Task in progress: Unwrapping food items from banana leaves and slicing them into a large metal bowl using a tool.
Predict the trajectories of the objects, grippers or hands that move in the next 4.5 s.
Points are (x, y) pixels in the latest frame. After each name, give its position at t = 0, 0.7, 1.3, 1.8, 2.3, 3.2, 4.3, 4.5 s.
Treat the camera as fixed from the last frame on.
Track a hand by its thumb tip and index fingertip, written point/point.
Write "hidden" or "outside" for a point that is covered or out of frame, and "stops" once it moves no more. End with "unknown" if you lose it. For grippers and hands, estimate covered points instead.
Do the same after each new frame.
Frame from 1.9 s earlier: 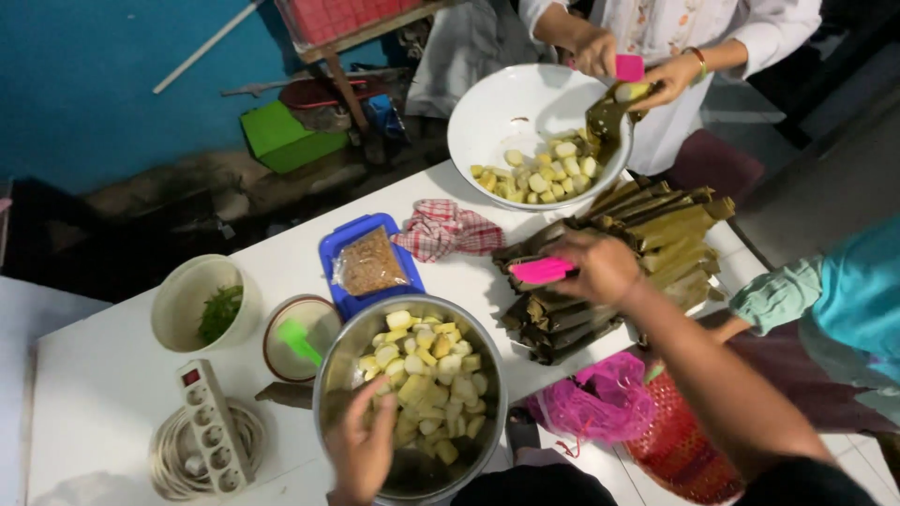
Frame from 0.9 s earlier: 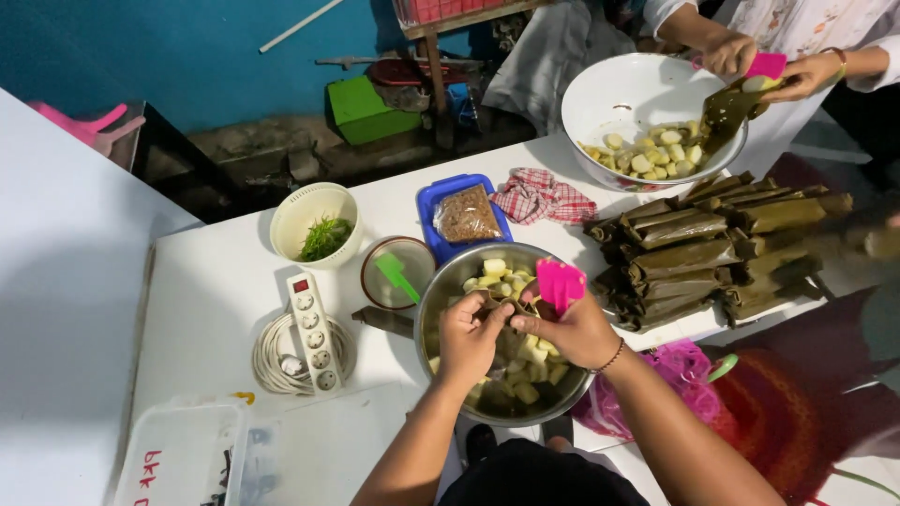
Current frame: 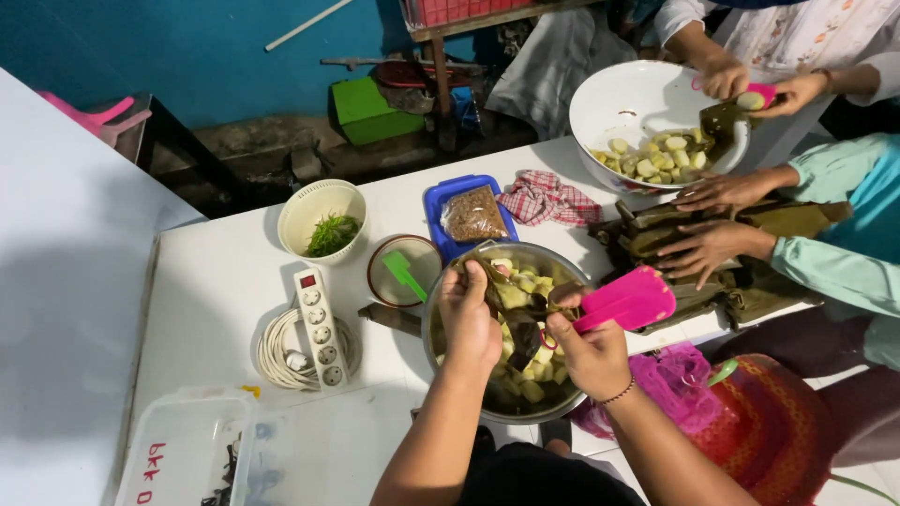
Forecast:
pink plastic spatula: (623, 302) (585, 280) (621, 356) (896, 434) (795, 373) (668, 348) outside (808, 429)
leaf-wrapped rice cake roll: (513, 316) (510, 316) (481, 302) (417, 281) (456, 301) (565, 310) hidden hidden
outer banana leaf wrapper: (522, 335) (522, 336) (533, 340) (678, 407) (720, 381) hidden hidden hidden
inner banana leaf wrapper: hidden hidden hidden (413, 290) (471, 325) (583, 344) hidden hidden
left hand: (475, 260)/(481, 268) (480, 264)/(491, 277) (440, 277)/(477, 285) (378, 275)/(406, 269) (446, 280)/(464, 275) (550, 277)/(578, 275) unknown
right hand: (551, 316)/(555, 312) (540, 304)/(549, 302) (566, 361)/(574, 363) (834, 428)/(842, 425) (762, 382)/(768, 376) (639, 354)/(635, 353) outside (781, 452)/(796, 445)

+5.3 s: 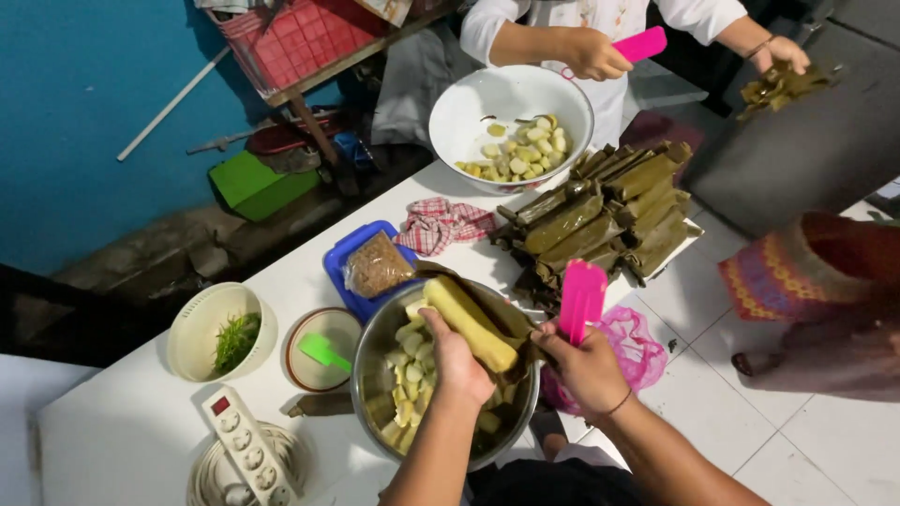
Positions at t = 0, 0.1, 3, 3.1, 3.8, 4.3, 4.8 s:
pink plastic spatula: (579, 299) (585, 297) hidden (443, 296) (446, 288) (469, 285) (489, 304)
leaf-wrapped rice cake roll: (470, 323) (465, 322) hidden (405, 336) (444, 383) (442, 383) (453, 391)
inner banana leaf wrapper: (495, 313) (489, 296) hidden hidden (475, 405) (478, 404) (485, 411)
left hand: (418, 309)/(472, 291) (418, 310)/(469, 288) (469, 246)/(476, 236) (443, 291)/(450, 281) (424, 352)/(432, 336) (420, 359)/(451, 351) (414, 372)/(459, 359)
right hand: (535, 338)/(538, 346) (539, 329)/(542, 332) (442, 263)/(448, 273) (441, 313)/(444, 327) (447, 321)/(471, 327) (473, 324)/(489, 334) (494, 335)/(505, 341)

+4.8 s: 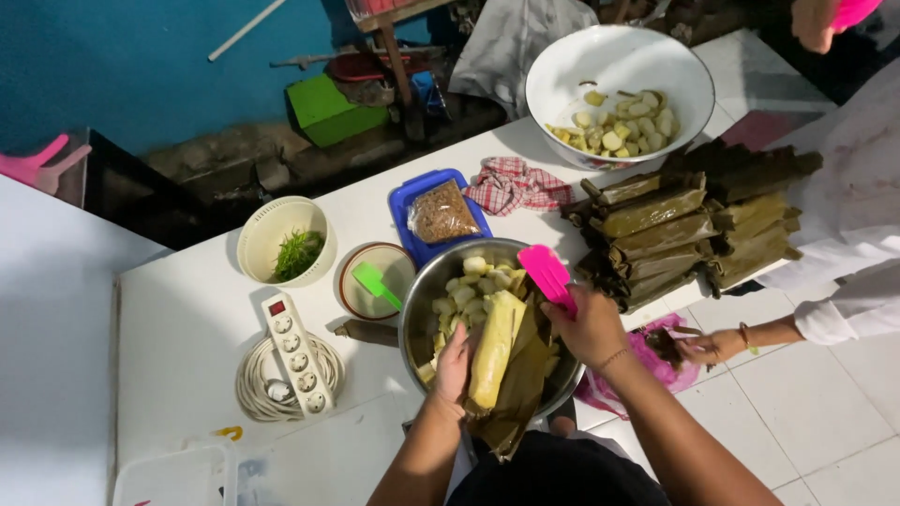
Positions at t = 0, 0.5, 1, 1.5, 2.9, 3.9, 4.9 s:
pink plastic spatula: (548, 275) (517, 323) (512, 323) (523, 309) (533, 294) (489, 330) (530, 288)
leaf-wrapped rice cake roll: (495, 350) (492, 359) (498, 361) (484, 366) (467, 365) (474, 364) (467, 360)
inner banana leaf wrapper: (522, 377) (513, 388) (520, 391) (510, 385) (496, 376) (496, 396) (498, 374)
left hand: (461, 323)/(507, 322) (497, 357)/(497, 319) (513, 373)/(505, 329) (491, 352)/(485, 324) (462, 334)/(476, 330) (463, 353)/(465, 337) (442, 343)/(468, 327)
right hand: (547, 306)/(556, 315) (550, 355)/(547, 334) (542, 356)/(546, 343) (533, 335)/(541, 343) (538, 318)/(539, 334) (520, 348)/(521, 337) (536, 311)/(535, 327)

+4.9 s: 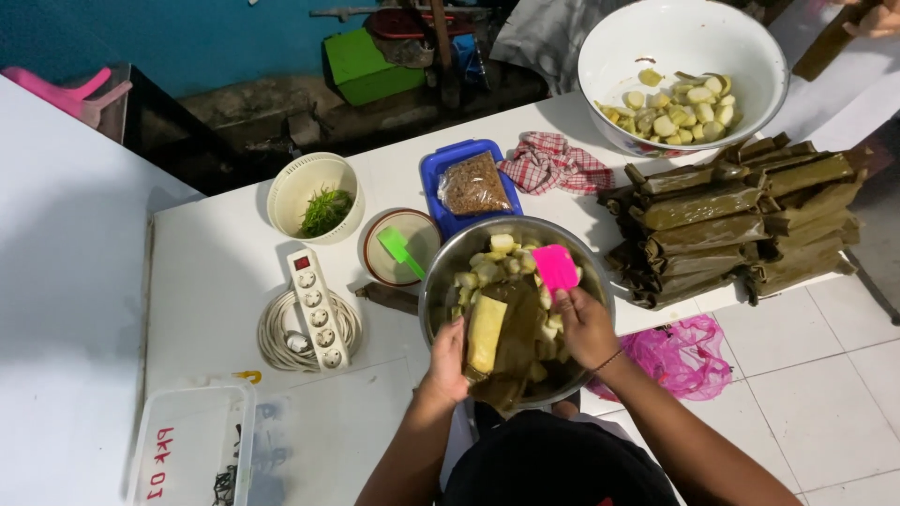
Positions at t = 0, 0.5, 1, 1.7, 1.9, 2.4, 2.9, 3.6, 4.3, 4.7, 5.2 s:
pink plastic spatula: (555, 270) (522, 300) (519, 305) (521, 303) (528, 294) (521, 300) (521, 304) (513, 302) (528, 283) (511, 302) (514, 290)
leaf-wrapped rice cake roll: (484, 335) (487, 331) (494, 332) (507, 332) (505, 327) (500, 324) (509, 323) (495, 315) (500, 309) (495, 311) (504, 312)
left hand: (461, 315)/(488, 302) (466, 310)/(494, 301) (475, 314)/(498, 301) (491, 316)/(512, 299) (477, 309)/(501, 304) (480, 306)/(497, 301) (495, 313)/(510, 301) (476, 289)/(494, 298) (467, 289)/(507, 290) (461, 284)/(508, 278) (494, 302)/(518, 294)
right hand: (559, 294)/(556, 310) (542, 331)/(547, 315) (538, 329)/(550, 328) (540, 334)/(550, 332) (539, 317)/(541, 332) (536, 326)/(546, 321) (535, 329)/(545, 329) (527, 331)/(539, 328) (544, 312)/(534, 322) (528, 334)/(540, 322) (522, 317)/(525, 326)

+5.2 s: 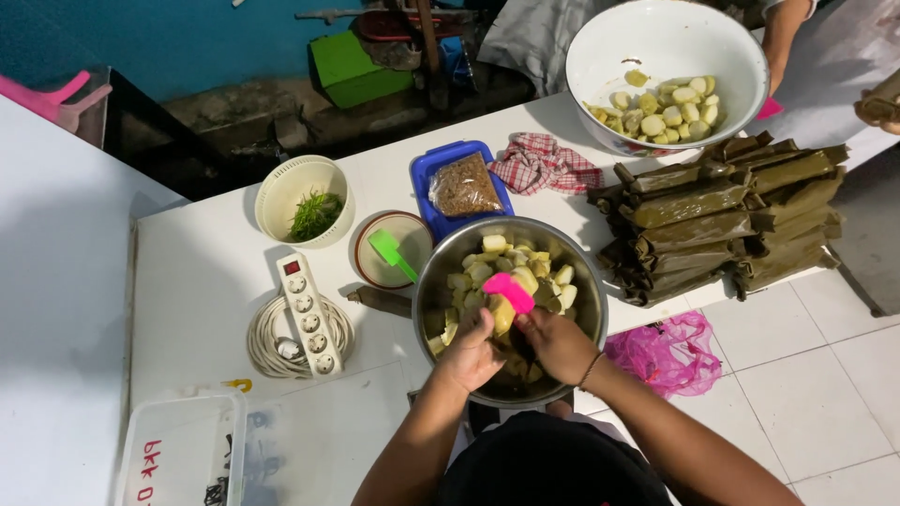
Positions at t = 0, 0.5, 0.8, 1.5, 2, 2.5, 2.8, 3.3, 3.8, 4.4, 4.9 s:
pink plastic spatula: (509, 292) (502, 305) (500, 308) (498, 293) (535, 278) (584, 288) (600, 287) (526, 235) (547, 219) (739, 224) outside
inner banana leaf wrapper: (515, 353) (511, 341) (513, 345) (501, 343) (487, 322) (478, 309) (449, 290) (427, 269) (454, 243) (644, 253) (849, 327)
left hand: (490, 305)/(513, 296) (456, 289)/(510, 287) (458, 287)/(506, 280) (497, 322)/(496, 309) (464, 286)/(464, 295) (462, 298)/(459, 306) (426, 283)/(446, 267) (388, 267)/(395, 260) (399, 245)/(407, 237) (641, 320)/(670, 268) (679, 410)/(670, 393)
right hand: (517, 319)/(520, 328) (525, 339)/(534, 331) (526, 342)/(529, 331) (504, 327)/(497, 335) (541, 303)/(539, 317) (587, 315)/(580, 332) (596, 316)/(587, 334) (496, 281)/(512, 275) (510, 268)/(539, 260) (664, 254)/(714, 260) (850, 358)/outside

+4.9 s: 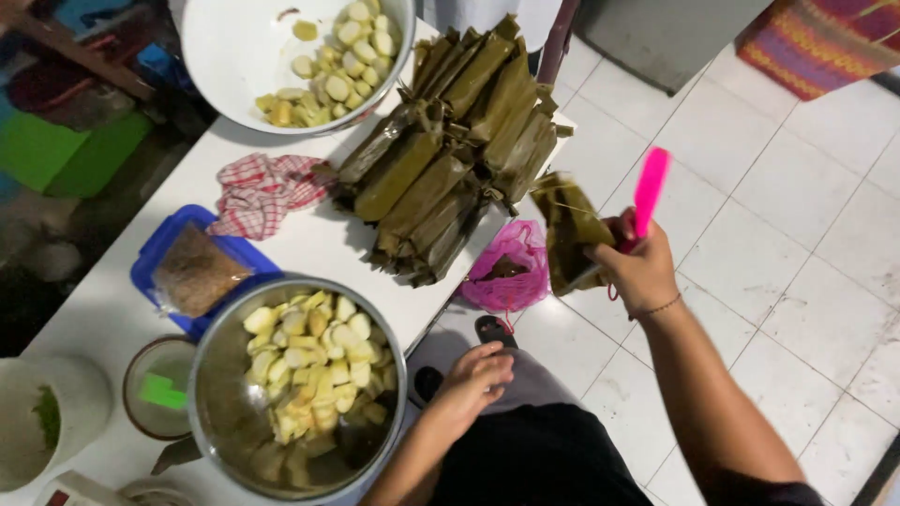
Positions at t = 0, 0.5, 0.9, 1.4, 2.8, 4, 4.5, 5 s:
pink plastic spatula: (648, 194) (587, 237) (573, 250) (626, 237) (233, 404) (313, 394) (409, 360) (627, 323)
inner banana leaf wrapper: (572, 233) (535, 246) (508, 265) (508, 265) hidden hidden hidden hidden
pink plastic bag: (506, 267) (512, 277) (516, 264) (504, 288) stops
leaf-wrapped rice cake roll: (397, 173) (397, 173) (397, 173) (410, 159) (208, 500) outside (166, 464) (67, 483)
outer banana leaf wrapper: hidden hidden hidden hidden hidden (248, 476) (304, 449) (480, 349)
left hand: (506, 371)/(502, 346) (492, 303)/(496, 312) (508, 315)/(503, 306) (431, 178)/(400, 144) outside/(188, 505) (93, 498)/(119, 490) outside/(152, 442) outside/(27, 490)
right hand: (595, 252)/(631, 241) (548, 265)/(564, 263) (548, 274)/(554, 265) (591, 266)/(594, 258) (249, 456)/(265, 440) (280, 457)/(312, 461) (371, 415)/(405, 423) (575, 331)/(611, 333)

